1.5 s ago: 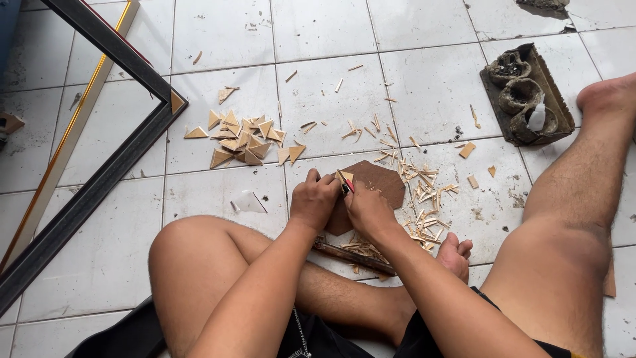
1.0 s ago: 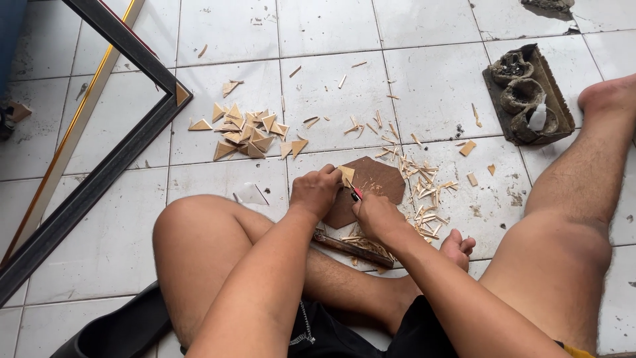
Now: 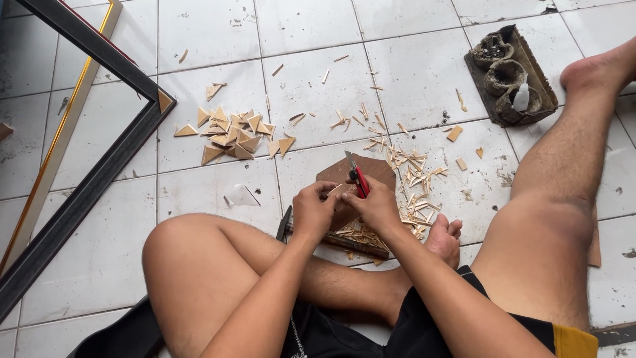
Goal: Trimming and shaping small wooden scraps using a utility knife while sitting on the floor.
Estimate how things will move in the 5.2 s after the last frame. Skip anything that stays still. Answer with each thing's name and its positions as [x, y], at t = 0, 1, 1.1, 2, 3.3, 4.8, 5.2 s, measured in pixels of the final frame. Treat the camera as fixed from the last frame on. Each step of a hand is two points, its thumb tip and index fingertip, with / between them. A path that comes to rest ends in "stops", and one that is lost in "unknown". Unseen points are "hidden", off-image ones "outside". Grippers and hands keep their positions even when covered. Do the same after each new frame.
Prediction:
red utility knife: [360, 180] [365, 173] [367, 174] [366, 172] [348, 194] [364, 180] [357, 181]
small pale wood piece: [336, 191] [339, 184] [341, 185] [349, 184] [327, 181] [342, 182] [335, 183]
left hand: [335, 196]/[333, 188] [334, 186]/[331, 183] [334, 187]/[332, 185] [340, 180]/[339, 182] [324, 189]/[323, 184] [336, 188]/[332, 181] [331, 188]/[331, 187]
right hand: [347, 197]/[348, 184] [348, 190]/[354, 186] [350, 193]/[356, 187] [357, 180]/[358, 180] [348, 202]/[359, 214] [349, 190]/[357, 200] [353, 185]/[353, 208]

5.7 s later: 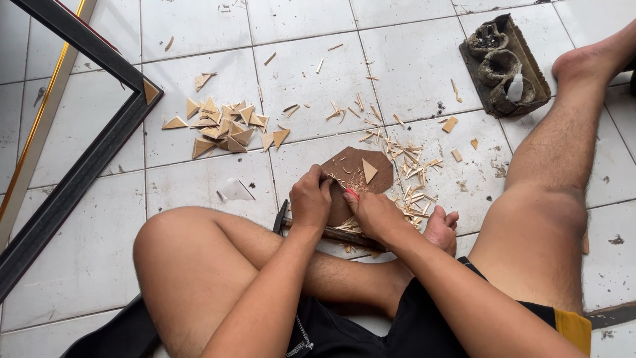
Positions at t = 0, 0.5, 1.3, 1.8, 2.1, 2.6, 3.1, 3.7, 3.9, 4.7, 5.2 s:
red utility knife: [350, 193] [350, 193] [360, 179] [356, 198] [354, 200] [353, 200] [352, 199] [345, 199] [344, 199] [362, 205] [364, 178]
small pale wood piece: [329, 177] [329, 177] [335, 178] [325, 183] [326, 183] [326, 184] [327, 183] [325, 186] [326, 186] [326, 188] [340, 186]
left hand: [328, 183]/[325, 181] [328, 184]/[325, 182] [315, 172]/[330, 184] [318, 181]/[326, 188] [319, 182]/[325, 188] [319, 182]/[325, 188] [319, 183]/[325, 188] [318, 183]/[323, 188] [318, 183]/[324, 190] [318, 185]/[324, 192] [342, 181]/[339, 194]
right hand: [348, 197]/[360, 213] [349, 195]/[360, 212] [346, 180]/[350, 193] [347, 196]/[360, 214] [347, 200]/[361, 217] [346, 201]/[357, 215] [345, 200]/[357, 214] [339, 200]/[354, 216] [337, 200]/[353, 216] [358, 180]/[350, 209] [348, 182]/[353, 192]

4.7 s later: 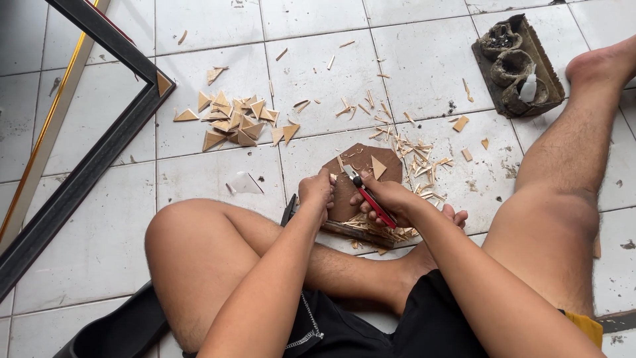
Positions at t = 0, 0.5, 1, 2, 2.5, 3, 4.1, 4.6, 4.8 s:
red utility knife: [369, 197] [372, 170] [363, 183] [353, 189] [364, 188] [356, 191] [354, 186] [368, 180] [361, 181]
small pale wood piece: [333, 178] [347, 176] [328, 171] [333, 177] [337, 180] [337, 179] [337, 179] [339, 173] [341, 171]
left hand: [326, 175]/[331, 182] [350, 171]/[346, 184] [327, 168]/[319, 179] [328, 175]/[331, 182] [332, 178]/[336, 186] [331, 178]/[336, 187] [332, 176]/[336, 185] [339, 178]/[335, 187] [341, 177]/[336, 185]
right hand: [365, 171]/[356, 201] [356, 173]/[360, 183] [355, 181]/[358, 195] [350, 189]/[360, 202] [356, 185]/[367, 207] [351, 191]/[360, 206] [351, 186]/[362, 201] [367, 180]/[372, 190] [360, 183]/[369, 189]

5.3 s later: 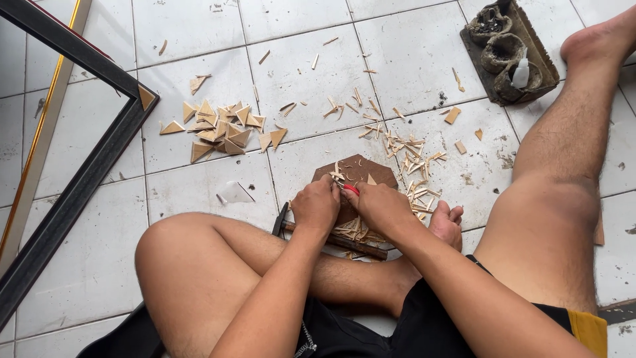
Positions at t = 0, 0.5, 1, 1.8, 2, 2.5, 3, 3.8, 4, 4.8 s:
red utility knife: [350, 188] [348, 186] [347, 185] [351, 188] [365, 196] [350, 194] hidden hidden hidden [342, 200]
small pale wood piece: [334, 178] [328, 176] [330, 176] [333, 173] [320, 174] [289, 120] [275, 120] hidden hidden hidden
pile of wooden triangles: [221, 129] [221, 129] [221, 129] [221, 129] [221, 129] [221, 129] [221, 129] [213, 105] [217, 114] [254, 119]
left hand: [332, 186]/[330, 193] [326, 185]/[321, 178] [324, 181]/[327, 180] [326, 182]/[325, 181] [318, 176]/[318, 173] [286, 129]/[289, 135] [261, 124]/[265, 126] [174, 80]/[180, 90] [164, 77]/[171, 86] [240, 107]/[241, 110]
right hand: [349, 192]/[361, 198] [347, 190]/[356, 204] [348, 188]/[358, 207] [348, 190]/[359, 214] [364, 179]/[355, 199] [351, 194]/[354, 188] [274, 127]/[279, 117] [204, 69]/[210, 58] [176, 62]/[190, 63] [521, 87]/[522, 88]

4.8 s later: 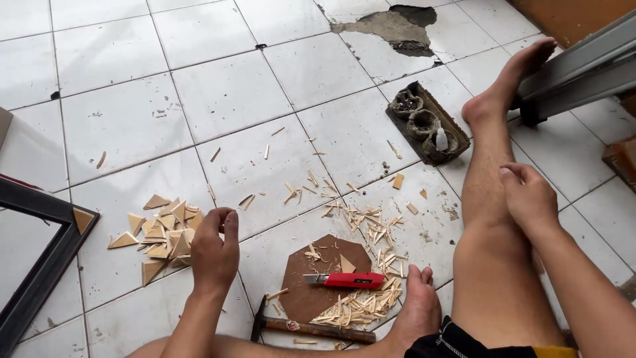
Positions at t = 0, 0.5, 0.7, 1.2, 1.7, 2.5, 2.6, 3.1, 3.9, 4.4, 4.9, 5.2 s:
red utility knife: [348, 280] [348, 280] [348, 280] [348, 280] [389, 287] [420, 237] [427, 222] [420, 214] [405, 226] [395, 223] [364, 234] [363, 236]
brown octagonal board: [324, 277] [324, 277] [324, 277] [324, 277] [324, 277] [388, 269] [386, 236] [379, 247] [364, 257] stops
long plywood strip: hidden [599, 203] outside [461, 276] [328, 254] [331, 233] [323, 229] [339, 241] [340, 269] [338, 286] [328, 287] [326, 288]
left hand: [233, 217]/[233, 217] [311, 309]/[309, 289] [312, 306]/[310, 284] [386, 301]/[396, 241] [309, 273]/[291, 239] [316, 259]/[284, 234] [311, 255]/[274, 235] [317, 264]/[291, 224] [324, 289]/[312, 246] [355, 268]/[351, 249] [357, 265]/[349, 253] [354, 262]/[344, 254]
right hand: [506, 176]/[505, 173] [534, 234]/[561, 226] [593, 217]/[596, 212] [438, 246]/[454, 239] [410, 308]/[403, 272] [424, 263]/[418, 245] [428, 245]/[423, 229] [417, 228]/[416, 212] [410, 243]/[403, 235] [403, 239]/[397, 229] [370, 247]/[378, 248] [370, 248]/[377, 251]

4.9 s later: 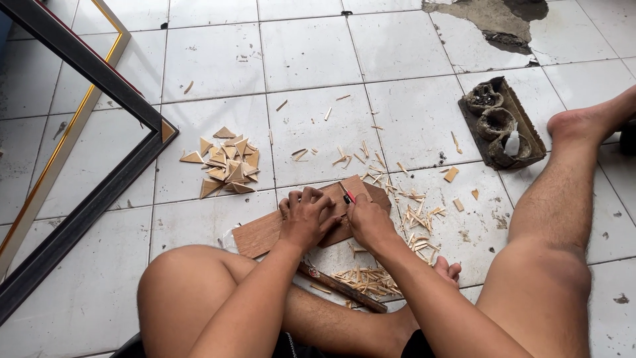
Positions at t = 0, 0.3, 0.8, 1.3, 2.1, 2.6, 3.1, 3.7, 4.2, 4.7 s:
red utility knife: [350, 197] [348, 198] [355, 218] [372, 238] [390, 190] [434, 189] [351, 206] [343, 205] [345, 219] [354, 242]
long plywood strip: [300, 217] [300, 219] [300, 218] [299, 219] [309, 214] [315, 206] [306, 219] stops
left hand: [336, 219]/[331, 208] [334, 217]/[327, 208] [332, 217]/[325, 210] [334, 215]/[325, 208] [354, 197]/[343, 196] [356, 192]/[346, 174] [326, 224]/[322, 205] stops
right hand: [351, 206]/[359, 211] [350, 206]/[358, 213] [360, 229]/[367, 238] [376, 246]/[377, 257] [368, 210]/[380, 212] [426, 193]/[429, 190] [351, 216]/[356, 219] [344, 214]/[351, 219] [348, 230]/[354, 237] [358, 254]/[365, 260]

